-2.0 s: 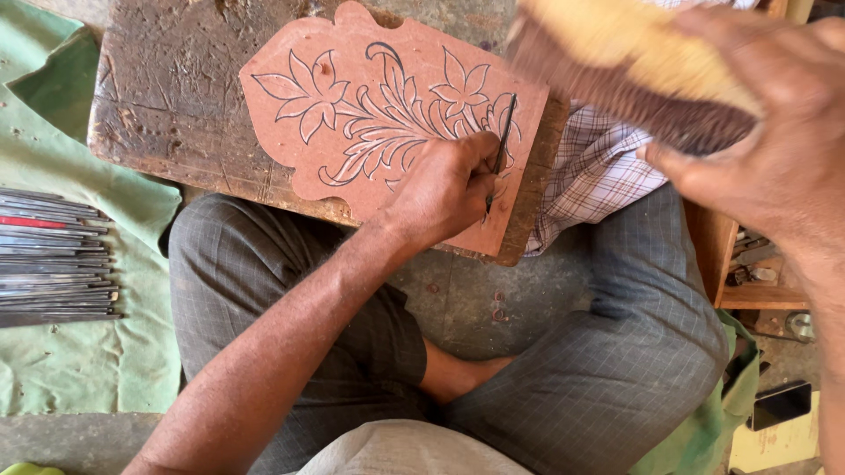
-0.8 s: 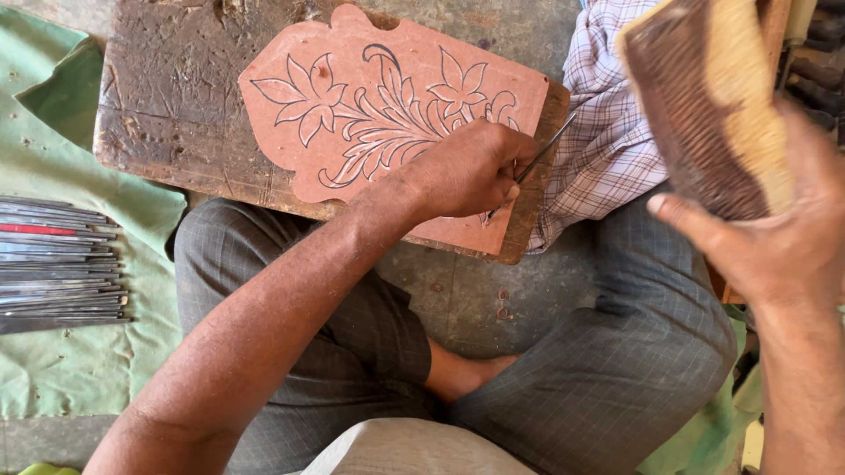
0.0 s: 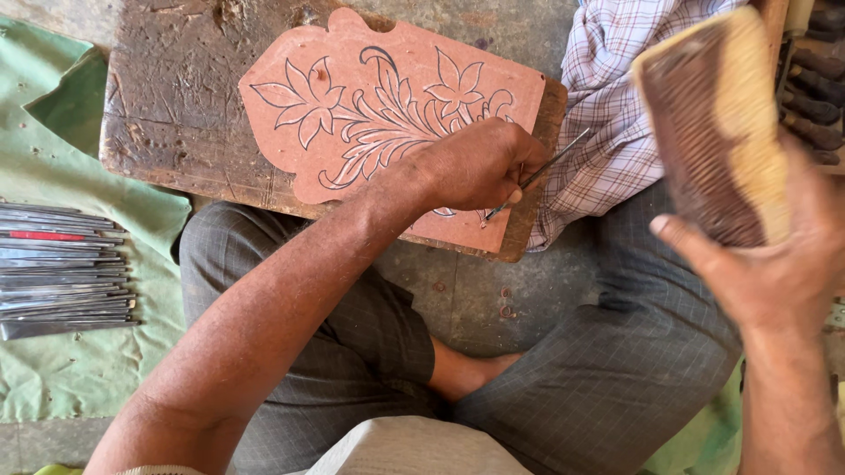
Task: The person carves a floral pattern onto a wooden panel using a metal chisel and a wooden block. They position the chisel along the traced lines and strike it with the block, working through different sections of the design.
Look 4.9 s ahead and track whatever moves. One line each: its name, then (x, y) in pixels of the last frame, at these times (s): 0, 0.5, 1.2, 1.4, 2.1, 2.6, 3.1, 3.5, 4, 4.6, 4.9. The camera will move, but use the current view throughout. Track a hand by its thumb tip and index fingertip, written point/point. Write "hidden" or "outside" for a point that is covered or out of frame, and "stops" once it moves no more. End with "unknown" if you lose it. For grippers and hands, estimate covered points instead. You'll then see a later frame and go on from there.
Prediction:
thin metal chisel: (536, 175) (523, 196) (479, 262) (471, 275) (446, 313) (444, 295) (457, 315) (448, 286) (352, 151) (465, 148) (472, 153)
two-tone wooden block: (713, 129) (712, 175) (772, 360) (778, 376) (755, 378) (719, 388) (722, 383) (724, 379) (723, 377) (737, 378) (738, 382)
left hand: (519, 197)/(508, 185) (515, 193)/(518, 194) (455, 288)/(464, 270) (460, 329)/(460, 317) (439, 330)/(426, 324) (438, 325)/(435, 309) (452, 338)/(455, 320) (450, 312)/(450, 294) (367, 175)/(358, 156) (453, 173)/(467, 163) (452, 179)/(462, 167)
right hand: (655, 225)/(740, 142) (653, 250)/(751, 177) (816, 382)/(770, 326) (816, 380)/(778, 334) (811, 378)/(768, 329) (753, 379)/(710, 341) (728, 364)/(731, 343) (735, 364)/(730, 341) (730, 354)/(737, 328) (747, 361)/(743, 334) (758, 364)/(738, 329)

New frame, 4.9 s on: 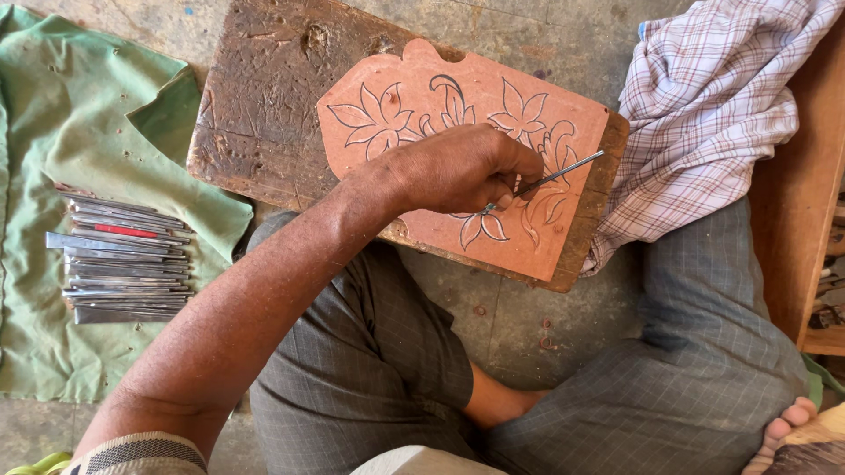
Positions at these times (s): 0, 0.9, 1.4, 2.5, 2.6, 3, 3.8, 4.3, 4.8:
thin metal chisel: (544, 181) (542, 184) (541, 181) (533, 167) (533, 166) (528, 161) (521, 155) (507, 149) (501, 149)
two-tone wooden block: (812, 446) (778, 197) (670, 185) (662, 164) (696, 145) (727, 110) (699, 87) (643, 101) (619, 99)
left hand: (521, 204)/(532, 194) (513, 207)/(513, 196) (509, 205)/(509, 193) (492, 182)/(499, 182) (491, 183)/(496, 182) (489, 179)/(492, 180) (483, 179)/(487, 182) (474, 179)/(476, 179) (472, 179)/(468, 180)
right hand: (837, 428)/(813, 387) (663, 270)/(782, 219) (625, 261)/(731, 178) (638, 244)/(722, 166) (643, 231)/(722, 162) (641, 214)/(722, 127) (632, 192)/(691, 79) (634, 194)/(690, 72) (622, 192)/(668, 72)

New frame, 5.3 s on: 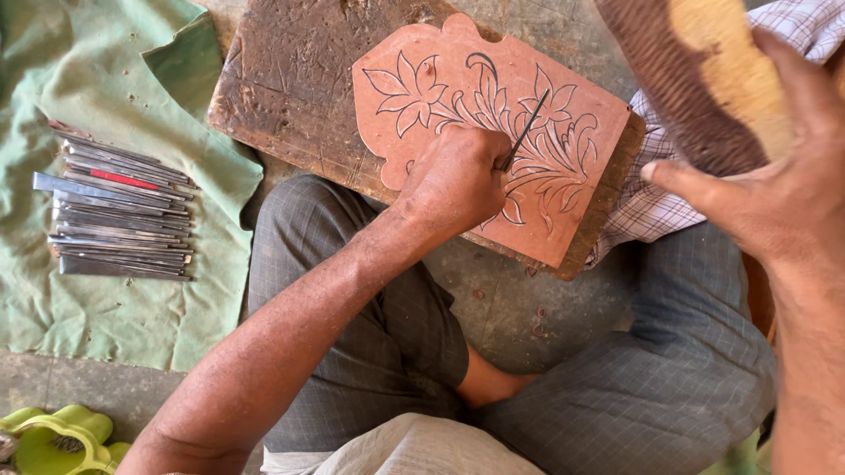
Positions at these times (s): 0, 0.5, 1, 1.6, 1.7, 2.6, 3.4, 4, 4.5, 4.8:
thin metal chisel: (519, 142) (510, 142) (504, 144) (495, 148) (496, 147) (484, 153) (457, 183) (473, 307) (512, 142) (511, 144)
two-tone wooden block: (700, 73) (664, 69) (623, 86) (605, 79) (628, 57) (606, 53) (563, 67) (785, 306) (749, 438) (754, 431)
left hand: (486, 169)/(489, 172) (484, 173)/(481, 178) (490, 176)/(484, 176) (484, 181)/(481, 180) (484, 180)/(481, 180) (481, 190)/(479, 184) (474, 216)/(472, 217) (498, 312)/(497, 296) (504, 171)/(504, 157) (503, 176)/(500, 161)
right hand: (641, 174)/(723, 58) (653, 155)/(711, 29) (646, 166)/(686, 37) (642, 152)/(662, 26) (632, 142)/(660, 14) (593, 144)/(600, 7) (594, 164)/(602, 14) (771, 329)/(779, 265) (802, 390)/(768, 365) (809, 379)/(763, 359)

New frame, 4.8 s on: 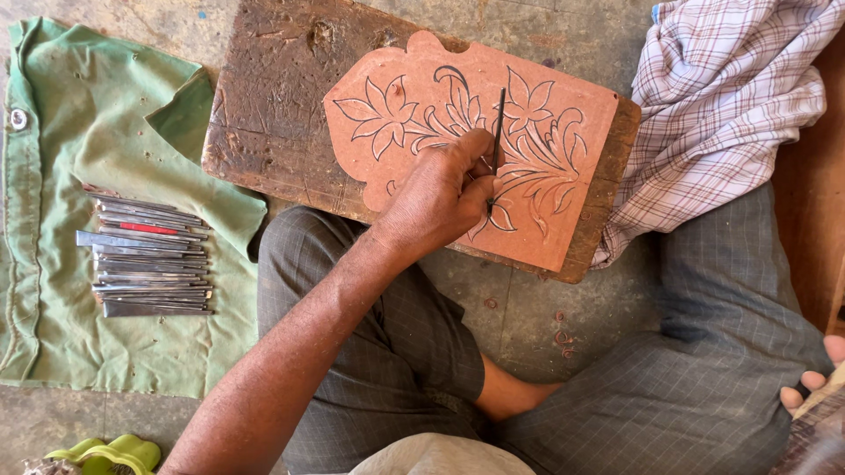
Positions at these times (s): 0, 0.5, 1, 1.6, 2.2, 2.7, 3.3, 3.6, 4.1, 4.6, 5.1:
thin metal chisel: (496, 149) (495, 146) (501, 147) (507, 157) (523, 154) (524, 161) (527, 170) (529, 175) (537, 179) (535, 186) (541, 188)
two-tone wooden block: (821, 425) (793, 306) (697, 116) (643, 102) (669, 112) (697, 111) (684, 139) (673, 155) (744, 149) (724, 161) (687, 183)
left hand: (493, 182)/(488, 168) (491, 180)/(485, 168) (496, 180)/(497, 159) (500, 186)/(498, 173) (504, 187)/(509, 172) (510, 191)/(506, 181) (501, 186)/(516, 180) (502, 187)/(509, 190) (504, 185)/(504, 190) (504, 189)/(498, 190) (496, 196)/(503, 196)
right hand: outside/(822, 344) (748, 360)/(765, 306) (648, 224)/(709, 113) (659, 179)/(722, 48) (672, 199)/(742, 69) (659, 204)/(750, 74) (665, 218)/(747, 107) (653, 233)/(736, 128) (649, 238)/(752, 141) (652, 250)/(747, 167) (637, 259)/(731, 180)

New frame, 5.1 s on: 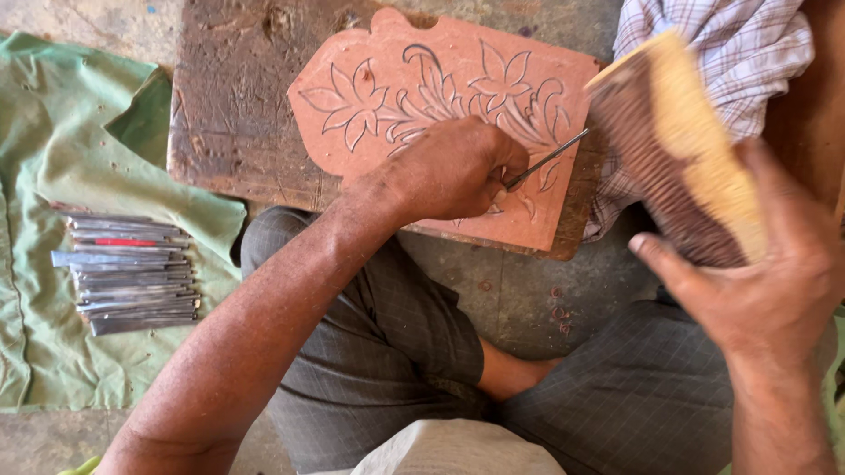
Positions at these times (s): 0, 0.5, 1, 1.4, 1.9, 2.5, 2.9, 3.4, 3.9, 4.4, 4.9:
thin metal chisel: (531, 170) (527, 165) (520, 160) (510, 157) (505, 157) (493, 152) (451, 227) (471, 137) (478, 132) (475, 136) (465, 138)
two-tone wooden block: (680, 152) (657, 150) (683, 108) (646, 115) (627, 116) (607, 105) (639, 119) (647, 92) (612, 48) (572, 23) (547, 27)
left hand: (485, 182)/(492, 182) (481, 178)/(489, 185) (482, 178)/(490, 181) (478, 183)/(485, 182) (479, 186)/(478, 184) (464, 184)/(474, 184) (442, 262)/(438, 245) (474, 169)/(462, 146) (477, 167)/(466, 144) (473, 168)/(465, 150) (466, 166)/(461, 151)
right hand: (634, 235)/(726, 143) (626, 233)/(710, 144) (624, 212)/(708, 97) (618, 208)/(685, 93) (619, 201)/(683, 75) (608, 195)/(660, 66) (611, 223)/(683, 106) (622, 210)/(702, 67) (612, 164)/(660, 0) (613, 134)/outside (611, 113)/outside

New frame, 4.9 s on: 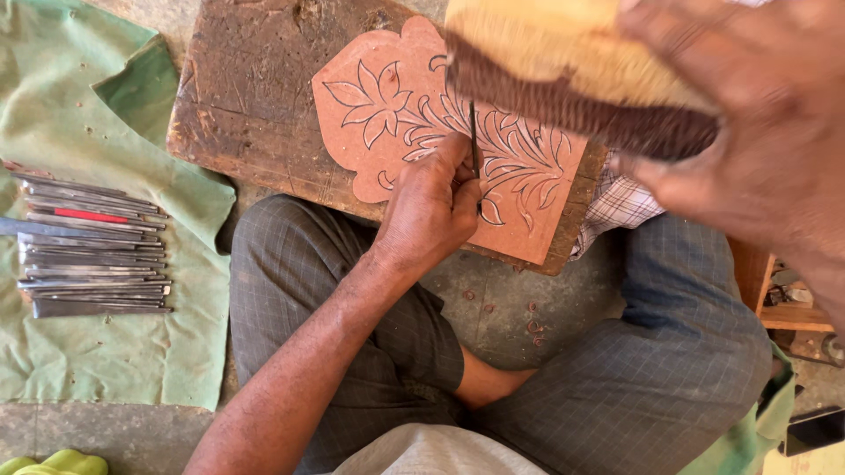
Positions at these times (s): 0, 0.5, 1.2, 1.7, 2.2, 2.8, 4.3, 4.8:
thin metal chisel: (475, 156) (471, 163) (461, 167) (452, 173) (451, 183) (450, 198) hidden hidden
two-tone wooden block: (581, 69) (551, 79) (546, 69) (511, 80) (489, 95) (478, 127) (454, 170) (431, 194)
left hand: (471, 182)/(470, 167) (470, 186)/(464, 172) (468, 188)/(457, 181) (464, 194)/(455, 190) (466, 196)/(452, 197) (467, 206)/(455, 208) (475, 214)/(468, 225) (471, 221)/(456, 208)
right hand: (620, 155)/(631, 35) (613, 150)/(617, 20) (608, 147)/(578, 18) (587, 140)/(583, 23) (583, 170)/(534, 43) (584, 154)/(502, 70) (488, 210)/(436, 150) (487, 208)/(414, 173)

